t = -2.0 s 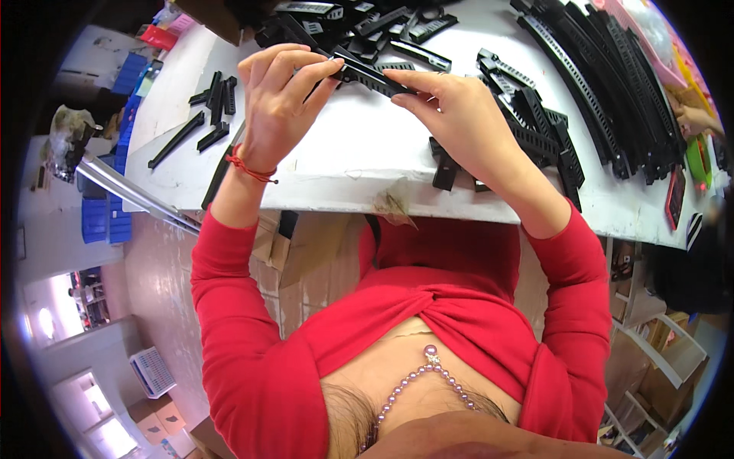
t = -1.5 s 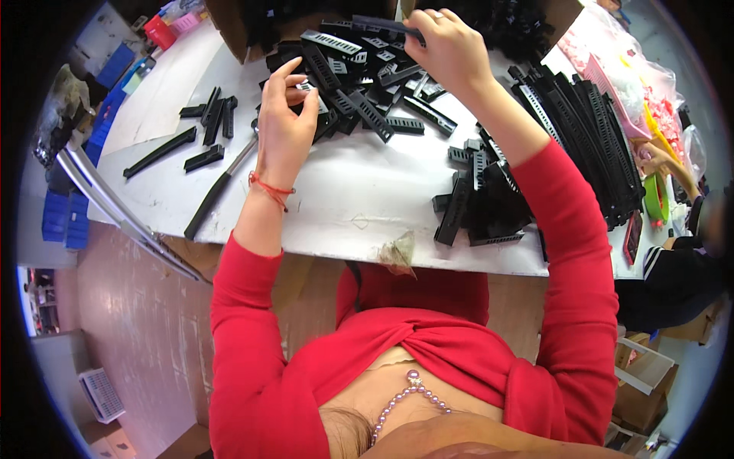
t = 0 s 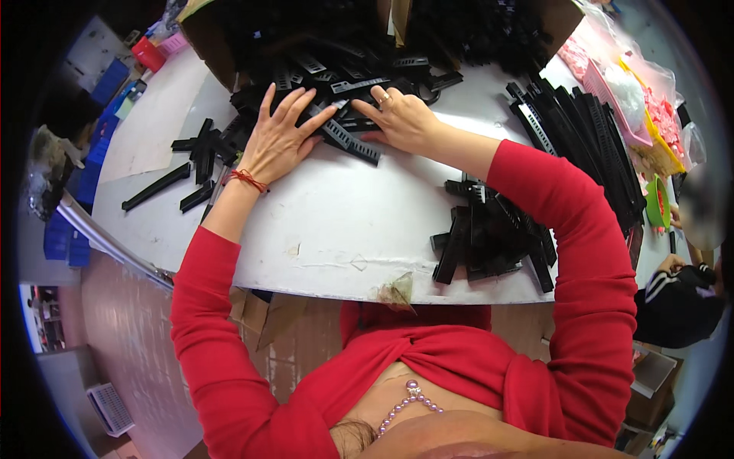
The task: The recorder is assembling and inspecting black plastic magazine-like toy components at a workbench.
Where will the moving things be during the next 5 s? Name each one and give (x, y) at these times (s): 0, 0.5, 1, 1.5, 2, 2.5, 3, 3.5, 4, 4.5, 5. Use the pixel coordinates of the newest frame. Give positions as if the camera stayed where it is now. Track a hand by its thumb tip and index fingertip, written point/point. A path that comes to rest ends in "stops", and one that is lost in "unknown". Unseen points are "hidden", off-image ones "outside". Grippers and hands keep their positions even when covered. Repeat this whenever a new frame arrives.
black slotted plastic magazine part: hidden hidden hidden hidden hidden (341, 193) (334, 201) (334, 197) (355, 199) stops
black slotted plastic magazine part: hidden hidden hidden hidden hidden (377, 220) (369, 224) (374, 236) stops
large heap of black plastic parts: (327, 92) (313, 107) stops
left hand: (315, 135)/(337, 105) (234, 39)/(234, 33) (263, 58)/(236, 49) (259, 71)/(239, 57) (225, 72)/(218, 54) (362, 222)/(360, 165) (315, 214)/(316, 194) (309, 223)/(309, 210) (324, 222)/(297, 177) (324, 212)/(323, 187) (331, 207)/(330, 185)
right hand: (362, 136)/(356, 102) (496, 205)/(492, 164) (579, 230)/(599, 209) (569, 219)/(588, 193) (577, 237)/(592, 216) (544, 229)/(562, 210) (405, 238)/(397, 220) (387, 243)/(390, 228) (381, 203)/(375, 185) (378, 175)/(359, 183) (382, 198)/(374, 182)

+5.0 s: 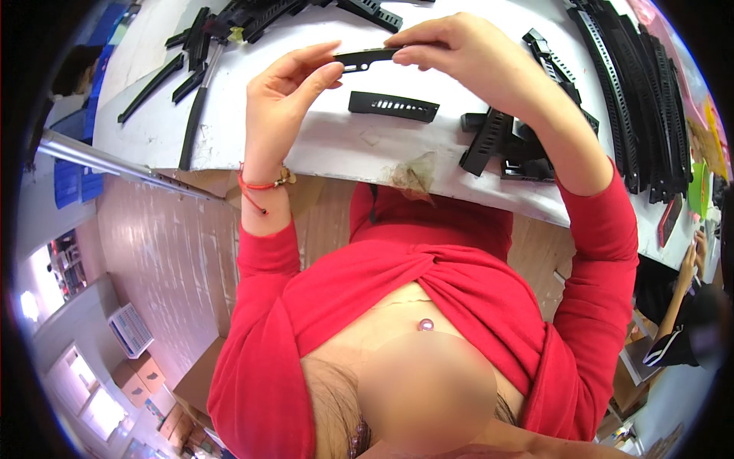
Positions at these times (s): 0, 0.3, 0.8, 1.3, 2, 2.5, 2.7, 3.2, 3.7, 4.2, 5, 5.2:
black slotted plastic magazine part: (369, 57) (564, 83) (561, 140) stops
black slotted plastic magazine part: (393, 107) (393, 107) (392, 100) outside outside outside outside outside hidden hidden hidden hidden
handful of black plastic parts: hidden hidden hidden hidden hidden hidden hidden outside (158, 1) (373, 75) hidden hidden
left hand: (337, 70)/(338, 47) (362, 122)/(374, 78) (351, 115)/(366, 83) outside unknown
right hand: (402, 61)/(395, 45) (594, 113)/(587, 84) (607, 144)/(607, 121) (630, 181)/(630, 160) (614, 225)/(618, 205) (610, 210)/(618, 196) (609, 209)/(617, 194) (608, 199)/(618, 184) (618, 200)/(625, 182) (604, 183)/(614, 167) (439, 146)/(438, 133) (432, 142)/(431, 127)

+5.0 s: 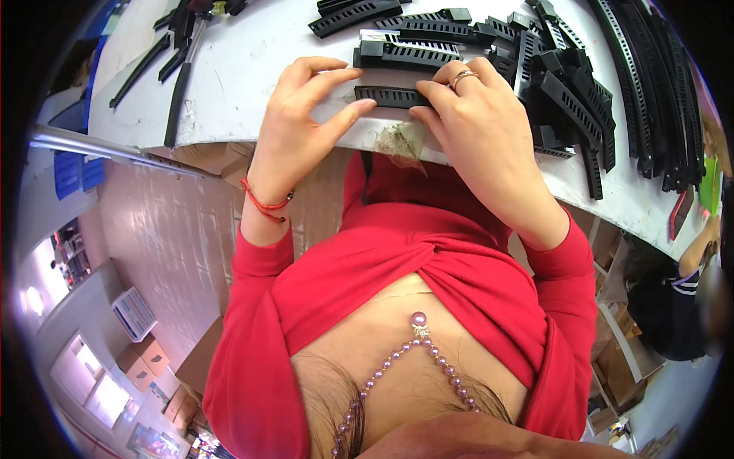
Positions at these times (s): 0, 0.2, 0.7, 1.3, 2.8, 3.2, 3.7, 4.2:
black slotted plastic magazine part: (392, 96) (391, 99) (373, 51) (409, 49) (413, 55) (586, 92) hidden hidden
black slotted plastic magazine part: (422, 20) (422, 20) (422, 20) (422, 20) (422, 20) (422, 20) (459, 9) outside
left hand: (359, 97)/(357, 75) (363, 109)/(361, 87) (344, 108)/(330, 93) (358, 69)/(351, 26) (386, 80)/(403, 38) (394, 40)/(393, 18) (403, 27)/(404, 15) (397, 51)/(404, 16)
right hand: (434, 111)/(433, 97) (426, 107)/(424, 90) (385, 112)/(382, 52) (442, 83)/(442, 38) (449, 67)/(441, 34) (605, 118)/(604, 94) (548, 82)/(550, 55) (517, 27)/outside

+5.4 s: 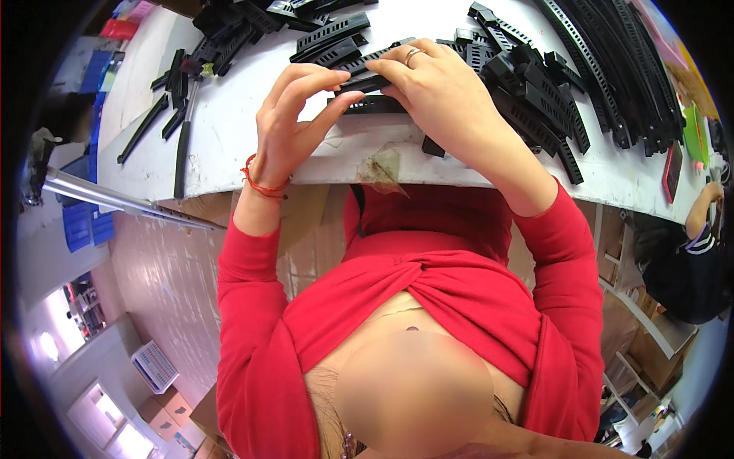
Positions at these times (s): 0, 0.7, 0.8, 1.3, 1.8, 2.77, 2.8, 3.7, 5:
black slotted plastic magazine part: (367, 83) (384, 51) (376, 43) (545, 56) (550, 68) hidden hidden hidden hidden
black slotted plastic magazine part: (373, 106) (373, 106) (373, 106) (373, 106) (376, 87) (554, 69) (554, 67) hidden hidden
black slotted plastic magazine part: (373, 57) (373, 57) (373, 57) (373, 57) (373, 57) (384, 53) (385, 52) (465, 1) hidden
left hand: (354, 96)/(347, 70) (331, 32)/(352, 36) (330, 27)/(351, 33) (348, 115)/(349, 80) (357, 111)/(365, 75) (379, 63)/(379, 46) (382, 63)/(382, 46) (349, 72)/(333, 31) (559, 136)/(595, 145)
right hand: (391, 87)/(377, 63) (406, 26)/(385, 20) (413, 25)/(394, 14) (569, 90)/(567, 61) (418, 107)/(408, 67) (562, 94)/(563, 72) (559, 92)/(560, 69) (495, 35)/outside (397, 274)/(389, 263)

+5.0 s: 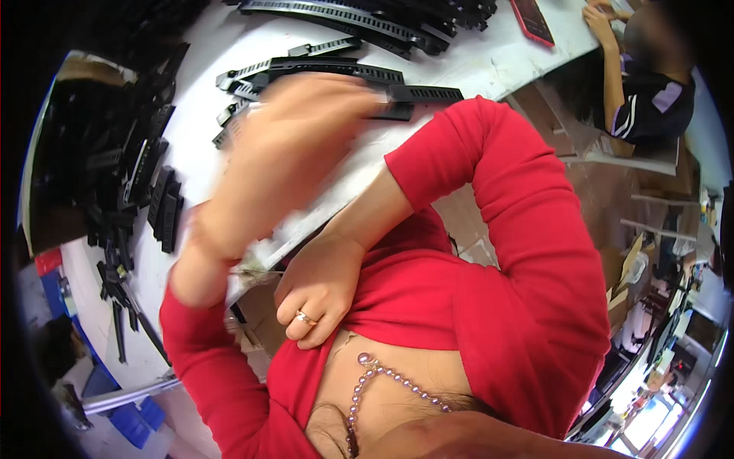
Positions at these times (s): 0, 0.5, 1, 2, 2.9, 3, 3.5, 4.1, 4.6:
black slotted plastic magazine part: hidden (177, 227) (177, 227) (177, 227) (202, 235) (188, 218) (184, 150) (197, 186) (197, 186)
small pile of black plastic parts: (344, 75) (344, 75) (292, 112) (269, 130) stops
left hand: (342, 130)/(379, 102) (279, 78)/(295, 41) (140, 212)/(138, 205) (172, 274)/(170, 262) (164, 225)/(167, 222) (151, 226)/(159, 222) (160, 181)/(175, 188) (164, 213)/(155, 199) (169, 237)/(151, 229)
right hand: (314, 339)/(304, 335) (335, 261)/(314, 264) (323, 168)/(273, 109) (302, 176)/(268, 104) (297, 179)/(268, 111) (298, 182)/(266, 121) (308, 147)/(286, 113) (307, 155)/(280, 130) (297, 155)/(270, 141)

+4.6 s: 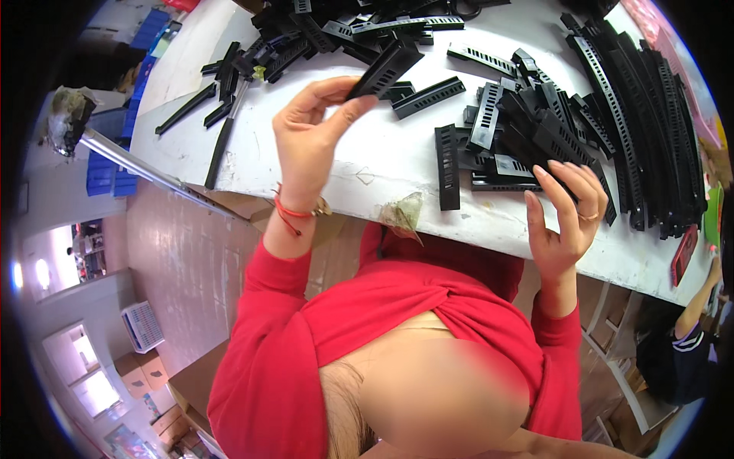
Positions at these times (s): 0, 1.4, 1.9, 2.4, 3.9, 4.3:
black slotted plastic magazine part: (428, 98) (428, 98) (428, 98) (428, 98) (428, 98) (452, 99)
black slotted plastic magazine part: (384, 71) (360, 70) (370, 62) (578, 99) hidden hidden
left hand: (366, 106)/(359, 81) (332, 85)/(329, 63) (289, 83)/(318, 66) (303, 131)/(306, 110) (368, 13)/outside (444, 106)/(444, 61)
right hand: (530, 186)/(538, 163) (385, 75)/(351, 41) (385, 75)/(378, 56) (595, 121)/(586, 89) (589, 208)/(611, 182) (531, 221)/(575, 155)

